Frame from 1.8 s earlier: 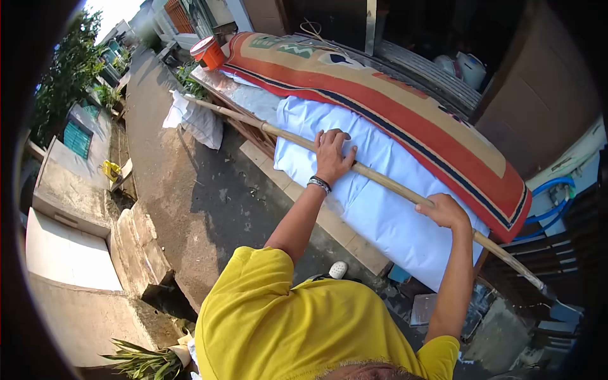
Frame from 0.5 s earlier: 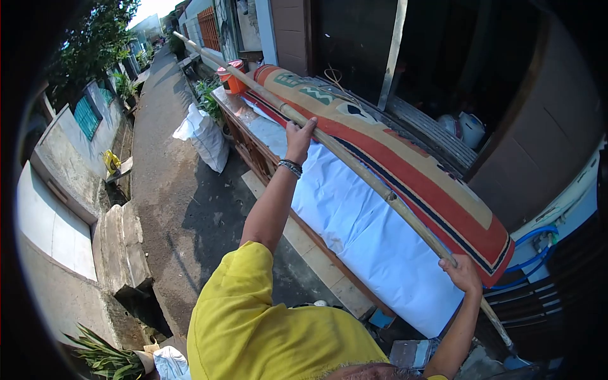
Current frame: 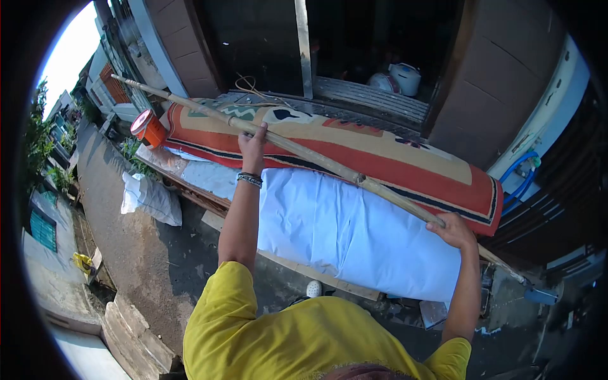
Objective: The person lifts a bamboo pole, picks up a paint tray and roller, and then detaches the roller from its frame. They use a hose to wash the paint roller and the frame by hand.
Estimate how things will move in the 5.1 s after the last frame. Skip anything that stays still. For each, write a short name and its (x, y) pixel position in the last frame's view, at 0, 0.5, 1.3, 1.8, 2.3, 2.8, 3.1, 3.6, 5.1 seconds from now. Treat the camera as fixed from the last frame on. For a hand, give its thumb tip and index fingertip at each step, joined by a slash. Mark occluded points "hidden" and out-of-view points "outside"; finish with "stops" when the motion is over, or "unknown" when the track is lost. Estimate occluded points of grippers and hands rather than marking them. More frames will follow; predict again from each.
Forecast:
bamboo pole with paint roller: (359, 179) (344, 186) (355, 207) (351, 191) (389, 206) (391, 206) (393, 205) (425, 221) (470, 222)
left hand: (265, 125)/(262, 127) (258, 138)/(252, 142) (266, 156)/(265, 164) (264, 145)/(260, 153) (277, 150)/(249, 149) (272, 143)/(267, 136) (270, 147)/(248, 143) (273, 148)/(248, 142) (360, 335)/(358, 321)
right hand: (427, 228)/(439, 232) (404, 230)/(419, 233) (408, 236)/(418, 236) (400, 217)/(409, 218) (399, 218)/(408, 218) (397, 215)/(403, 221) (400, 222)/(408, 215) (440, 243)/(451, 230) outside

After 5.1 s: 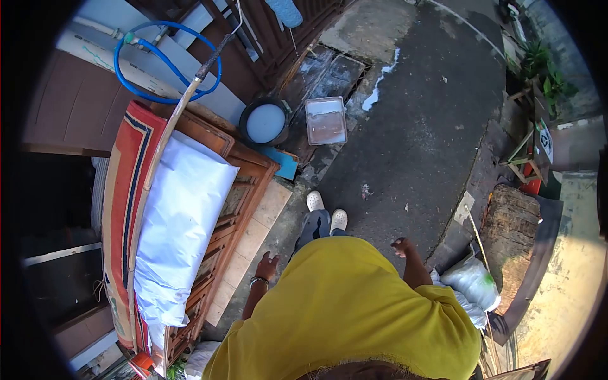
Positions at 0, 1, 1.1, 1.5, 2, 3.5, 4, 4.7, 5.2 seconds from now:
brown plastic paint tray: (326, 121) (326, 121) (326, 121) (330, 116) (330, 112) (344, 100) (348, 102) (324, 116) (328, 118)
left hand: (279, 256)/(268, 251) (331, 153)/(326, 154) (335, 150)/(330, 153) (335, 142)/(333, 147) (331, 138)/(327, 139) (333, 126)/(336, 124) (341, 130)/(344, 130) (319, 140)/(306, 143) (322, 147)/(314, 149)
right hand: (390, 244)/(390, 244) (391, 181)/(394, 180) (395, 178)/(397, 176) (400, 170)/(402, 169) (398, 168)/(399, 166) (394, 172)/(396, 171) stops

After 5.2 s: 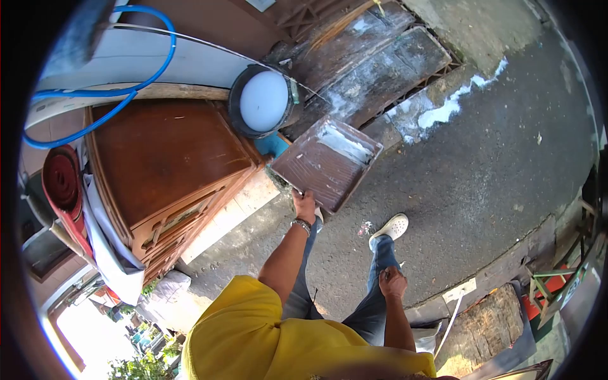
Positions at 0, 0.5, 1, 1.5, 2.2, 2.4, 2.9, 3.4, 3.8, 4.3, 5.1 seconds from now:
brown plastic paint tray: (327, 163) (272, 232) (258, 229) (239, 219) (203, 124) (189, 116) (192, 105) (191, 98) (192, 95) (215, 92) (220, 103)
blue water hose: (128, 91) (128, 91) (128, 91) (106, 45) (135, 35) (137, 34) (152, 39) (155, 40) (111, 40) (119, 9) outside
left hand: (309, 191)/(300, 185) (278, 261)/(266, 257) (252, 251)/(244, 241) (231, 234)/(222, 219) (212, 176)/(213, 164) (198, 161)/(209, 152) (204, 156)/(207, 151) (203, 153)/(209, 147) (209, 153)/(211, 149) (234, 151)/(237, 157) (230, 177)/(228, 171)
right hand: (384, 272)/(388, 272) (329, 271)/(318, 269) unknown

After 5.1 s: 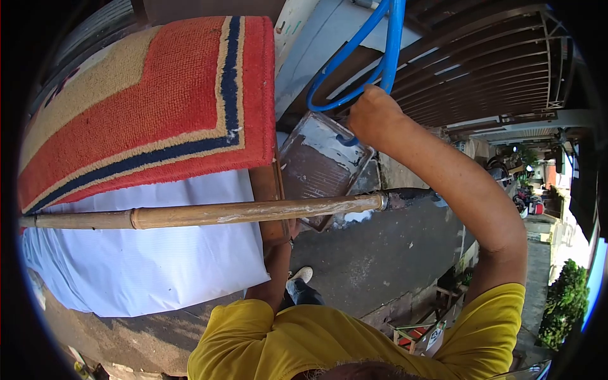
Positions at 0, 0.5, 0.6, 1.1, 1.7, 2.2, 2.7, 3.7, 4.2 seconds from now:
brown plastic paint tray: (322, 168) (324, 182) (320, 183) (313, 185) (313, 181) (309, 176) (324, 176) (317, 204) (325, 204)
blue water hose: (375, 62) (382, 66) (381, 68) (385, 76) (389, 75) (389, 78) (391, 79) (394, 87) (393, 88)
left hand: (292, 214)/(290, 208) (288, 219)/(275, 207) (286, 218)/(273, 206) (284, 213)/(275, 204) (291, 206)/(287, 198) (290, 200)/(286, 195) (296, 203)/(294, 197) (289, 212)/(286, 200) (294, 215)/(292, 205)
right hand: (370, 128)/(371, 127) (374, 131)/(376, 128) (371, 130)/(373, 127) (377, 128)/(381, 133) (383, 135)/(384, 136) (384, 136)/(388, 142) (384, 136)/(389, 142) (393, 146)/(392, 142) (386, 145)/(385, 144)

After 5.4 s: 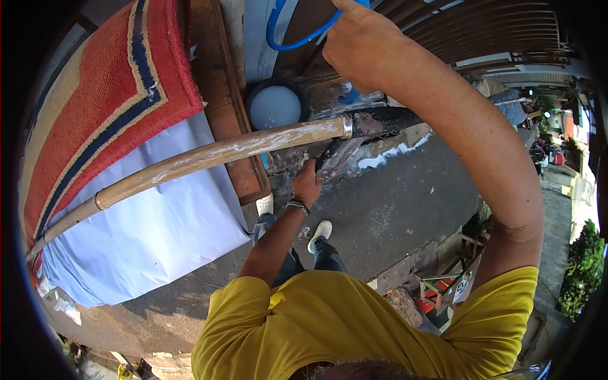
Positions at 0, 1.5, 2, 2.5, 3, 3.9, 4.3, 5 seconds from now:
bamboo pole with paint roller: (133, 183) (133, 183) (133, 183) (133, 183) (133, 183) (133, 183) (122, 189) (127, 315)
brown plastic paint tray: (340, 154) (322, 150) (310, 154) (312, 151) (327, 153) stops
blue water hose: (309, 38) (313, 75) (315, 72) (310, 69) (313, 66) outside hidden hidden
left hand: (314, 176)/(312, 161) (300, 169)/(295, 158) (288, 179)/(284, 166) (293, 177)/(288, 164) (312, 164)/(306, 153) (359, 220)/(364, 189) (372, 161)/(383, 117) (426, 198)/(449, 171)
right hand: (346, 64)/(350, 50) (377, 79)/(375, 63) (385, 79)/(383, 61) (383, 77)/(377, 58) (385, 74)/(383, 56) (508, 29)/(503, 17) unknown

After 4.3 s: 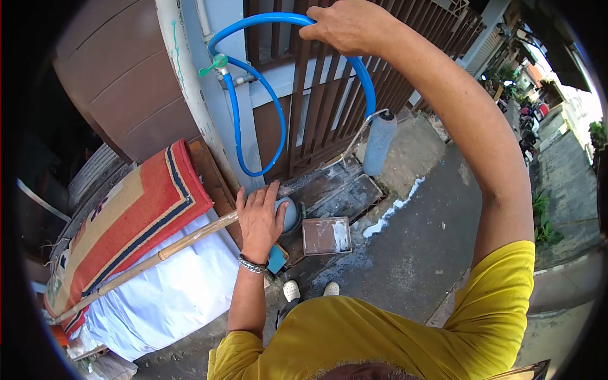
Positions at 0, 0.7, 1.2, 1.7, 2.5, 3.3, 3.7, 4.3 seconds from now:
bamboo pole with paint roller: (175, 247) (180, 248) (204, 254) (219, 251) (242, 247) (237, 240) (246, 236) (227, 244)
blue water hose: (261, 62) (275, 70) (295, 67) (296, 63) (305, 80) (331, 116) (347, 195) (348, 170)
left hand: (283, 204)/(276, 183) (317, 208)/(314, 189) (386, 167)/(367, 141) (401, 128)/(374, 108) (401, 132)/(386, 114) (381, 121)/(379, 126) (395, 138)/(378, 124) (366, 129)/(375, 129)
right hand: (322, 37)/(319, 31) (344, 53)/(332, 44) (347, 32)/(337, 5) (345, 53)/(342, 31) (383, 107)/(385, 99) (391, 104)/(390, 101) (420, 97)/(423, 99) (395, 100)/(396, 96)

